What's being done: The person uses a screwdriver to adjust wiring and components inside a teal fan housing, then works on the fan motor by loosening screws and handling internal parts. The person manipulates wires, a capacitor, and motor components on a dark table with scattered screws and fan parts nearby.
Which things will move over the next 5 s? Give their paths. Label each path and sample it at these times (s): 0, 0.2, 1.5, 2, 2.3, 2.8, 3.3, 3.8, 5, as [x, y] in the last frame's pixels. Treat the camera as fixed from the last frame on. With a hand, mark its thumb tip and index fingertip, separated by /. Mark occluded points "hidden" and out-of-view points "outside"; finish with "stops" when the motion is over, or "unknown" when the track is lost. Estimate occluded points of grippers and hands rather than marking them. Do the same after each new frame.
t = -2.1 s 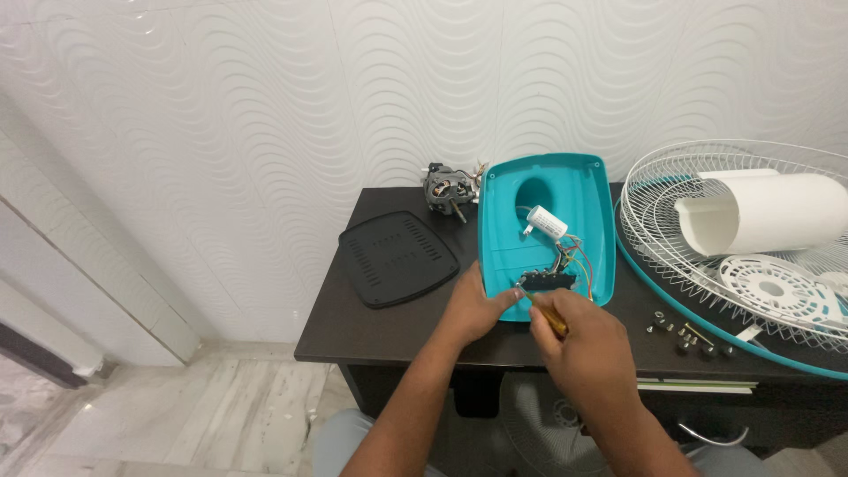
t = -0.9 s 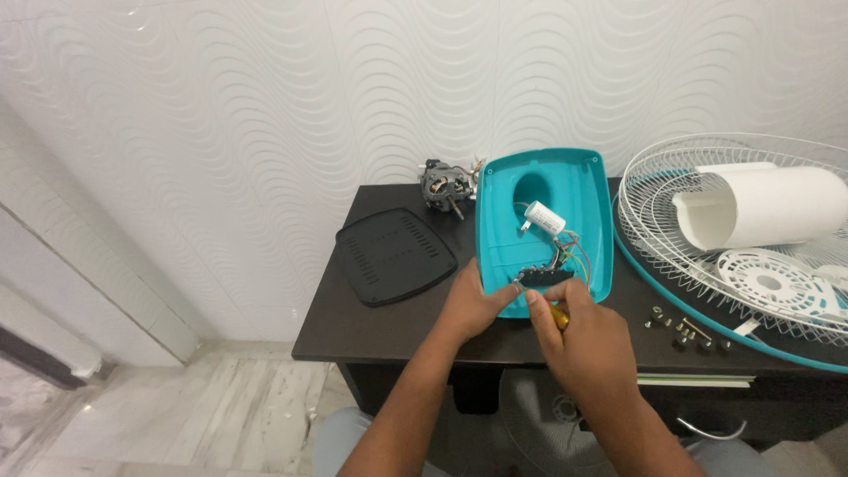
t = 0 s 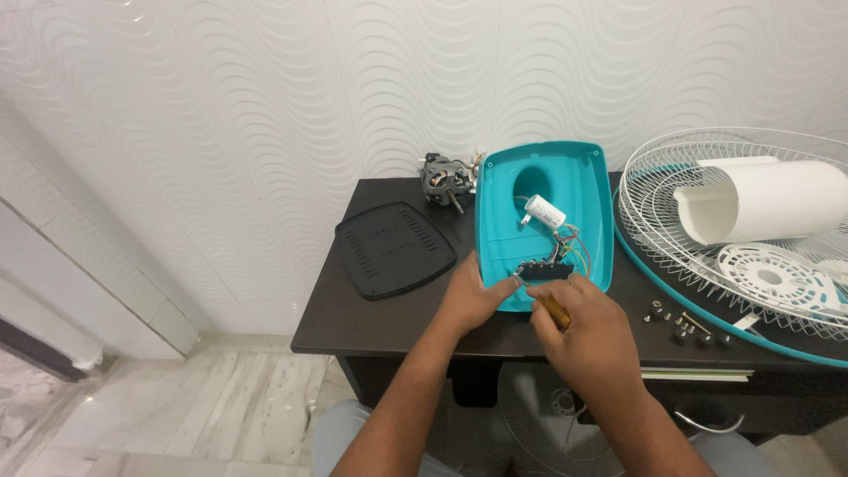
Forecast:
yellow-handled screwdriver: [547, 303] [554, 305] [551, 301] [562, 255] [528, 252] [532, 246] [526, 243] [521, 244] [687, 296]
right hand: [534, 307]/[533, 291] [535, 299]/[546, 292] [535, 297]/[542, 283] [538, 284]/[532, 262] [520, 289]/[512, 266] [514, 280]/[520, 271] [513, 282]/[521, 275] [511, 290]/[515, 279] [668, 337]/[664, 320]

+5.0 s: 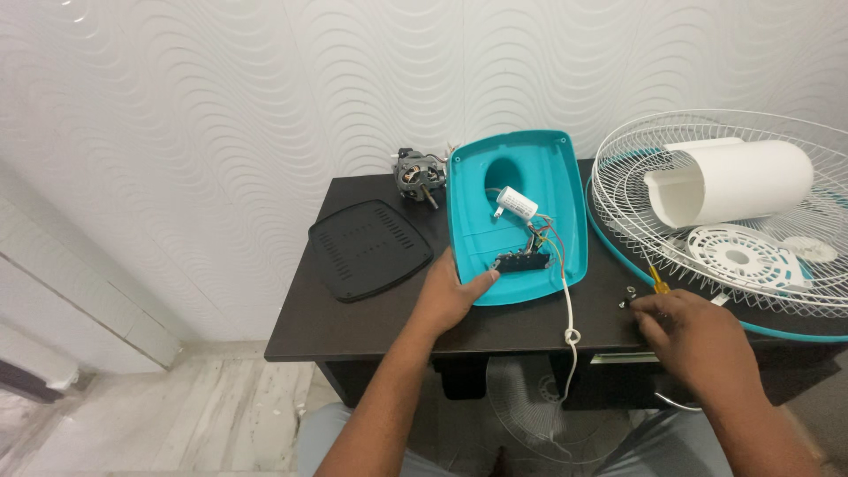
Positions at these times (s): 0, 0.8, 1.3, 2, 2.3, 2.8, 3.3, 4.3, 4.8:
teal fan base housing: [517, 216] [510, 220] [505, 213] [509, 208] [507, 207] [511, 210] [510, 212] [499, 215] [494, 218]
yellow-handled screwdriver: [657, 281] [630, 278] [556, 245] [554, 242] [555, 240] [562, 240] [537, 241] [528, 242] [537, 239]
black push-button switch block: [522, 262] [522, 262] [522, 262] [520, 255] [518, 256] [513, 260] [503, 262] [497, 268] [508, 268]
left hand: [493, 274]/[478, 252] [482, 275]/[458, 246] [474, 264]/[433, 246] [466, 266]/[483, 235] [479, 271]/[481, 247] [483, 271]/[484, 249] [485, 272]/[479, 253] [454, 267]/[431, 230] [448, 277]/[441, 240]
right hand: [640, 322]/[637, 306] [599, 313]/[599, 295] [532, 274]/[533, 255] [529, 276]/[535, 249] [531, 273]/[537, 247] [535, 272]/[539, 248] [514, 281]/[520, 247] [509, 277]/[506, 250] [524, 272]/[517, 248]

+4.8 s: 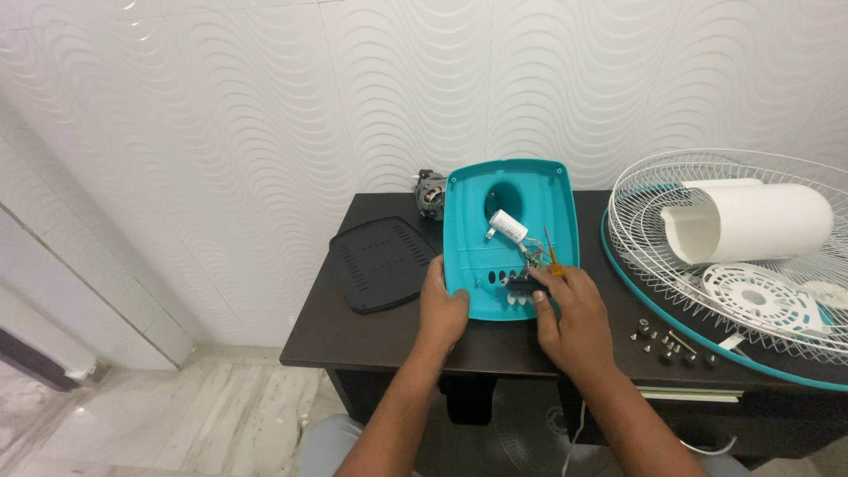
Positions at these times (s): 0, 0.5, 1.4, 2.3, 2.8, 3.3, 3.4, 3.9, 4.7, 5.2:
teal fan base housing: [511, 238] [514, 240] [527, 237] [511, 240] [529, 240] stops
yellow-handled screwdriver: [554, 261] [547, 267] [564, 255] [562, 292] [539, 279] stops
black push-button switch block: [525, 286] [520, 298] [535, 297] [501, 306] stops
left hand: [462, 292]/[458, 256] [471, 293]/[458, 259] [491, 276]/[474, 256] [480, 250]/[480, 246] [500, 257]/[490, 248] [502, 256]/[492, 249] [502, 256]/[492, 250] [504, 258]/[491, 250] [506, 265]/[490, 254] [504, 265]/[488, 257]
right hand: [538, 293]/[533, 269] [535, 304]/[531, 282] [542, 297]/[542, 266] [545, 293]/[553, 263] [529, 273]/[535, 260] [529, 270]/[531, 263] [527, 270]/[531, 263] [525, 268]/[532, 263] [521, 272]/[534, 261] [521, 275]/[533, 253]

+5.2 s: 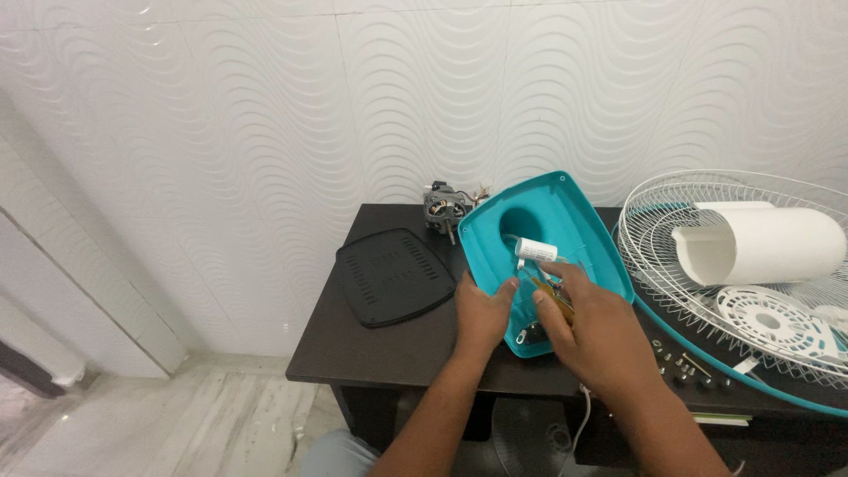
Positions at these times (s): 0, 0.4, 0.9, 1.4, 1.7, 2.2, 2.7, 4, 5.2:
yellow-handled screwdriver: [553, 294] [556, 298] [557, 289] [558, 290] [562, 291] [562, 293] [565, 296] [561, 294] [574, 254]
right hand: [538, 294]/[549, 271] [539, 297]/[541, 278] [540, 290]/[550, 279] [541, 289]/[552, 270] [546, 294]/[553, 282] [544, 290]/[559, 281] [541, 286]/[554, 274] [536, 291]/[548, 282] [541, 277]/[541, 262]

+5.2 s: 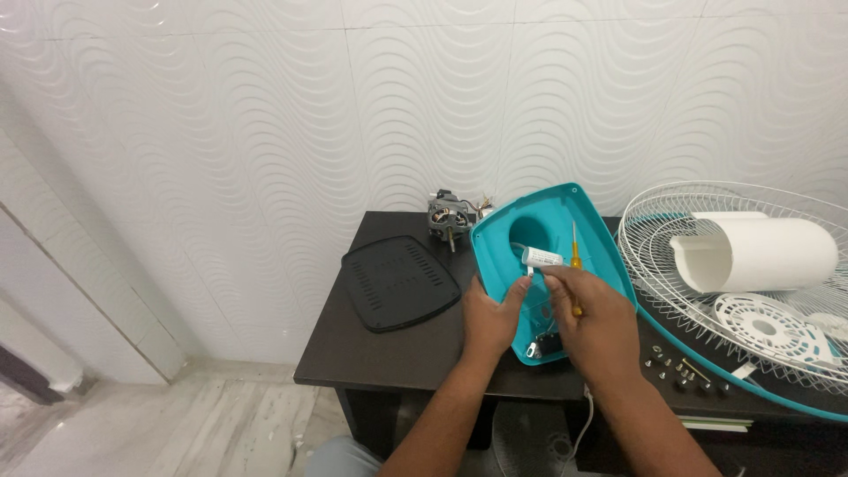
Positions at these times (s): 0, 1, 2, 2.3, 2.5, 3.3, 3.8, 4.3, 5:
yellow-handled screwdriver: [576, 261] [565, 246] [580, 253] [583, 275] [586, 285] [580, 287] [578, 283] [578, 281] [679, 298]
white cylindrical capacitor: [542, 258] [541, 257] [544, 266] [548, 279] [549, 283] [552, 287] [546, 291] stops
left hand: [527, 277]/[509, 274] [524, 281]/[508, 274] [524, 282]/[506, 274] [522, 281]/[506, 275] [525, 283]/[499, 268] [529, 274]/[505, 265] [546, 293]/[501, 254] [545, 298]/[504, 254] [532, 290]/[498, 253]
right hand: [545, 283]/[544, 268] [534, 273]/[539, 272] [552, 281]/[554, 277] [560, 294]/[551, 292] [555, 306]/[555, 302] [549, 314]/[555, 311] [546, 316]/[552, 308] [549, 314]/[556, 304] [650, 335]/[649, 320]

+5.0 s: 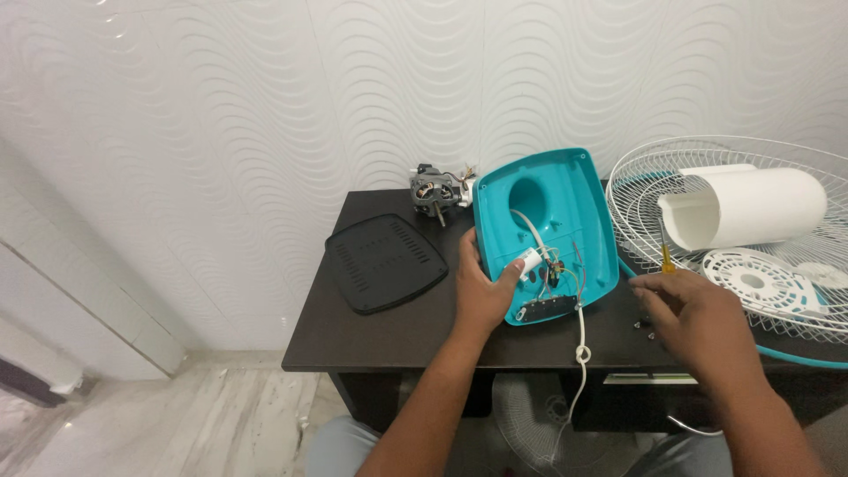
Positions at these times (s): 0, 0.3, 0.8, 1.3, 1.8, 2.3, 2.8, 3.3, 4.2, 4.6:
yellow-handled screwdriver: [666, 258] [686, 290] [657, 303] [659, 303] [628, 276] [586, 248] [581, 252] [579, 264] [556, 259] [570, 257]
left hand: [518, 262]/[483, 227] [517, 262]/[480, 227] [516, 264]/[482, 229] [517, 262]/[481, 228] [514, 262]/[482, 227] [507, 261]/[478, 227] [510, 262]/[479, 231] [519, 265]/[489, 238] [528, 267]/[507, 250] [502, 251]/[504, 251]
right hand: [638, 298]/[637, 283] [668, 338]/[667, 327] [653, 353]/[653, 343] [651, 350]/[649, 334] [610, 315]/[610, 302] [536, 286]/[563, 242] [541, 290]/[559, 251] [545, 287]/[558, 252] [535, 293]/[541, 278] [543, 289]/[549, 277]

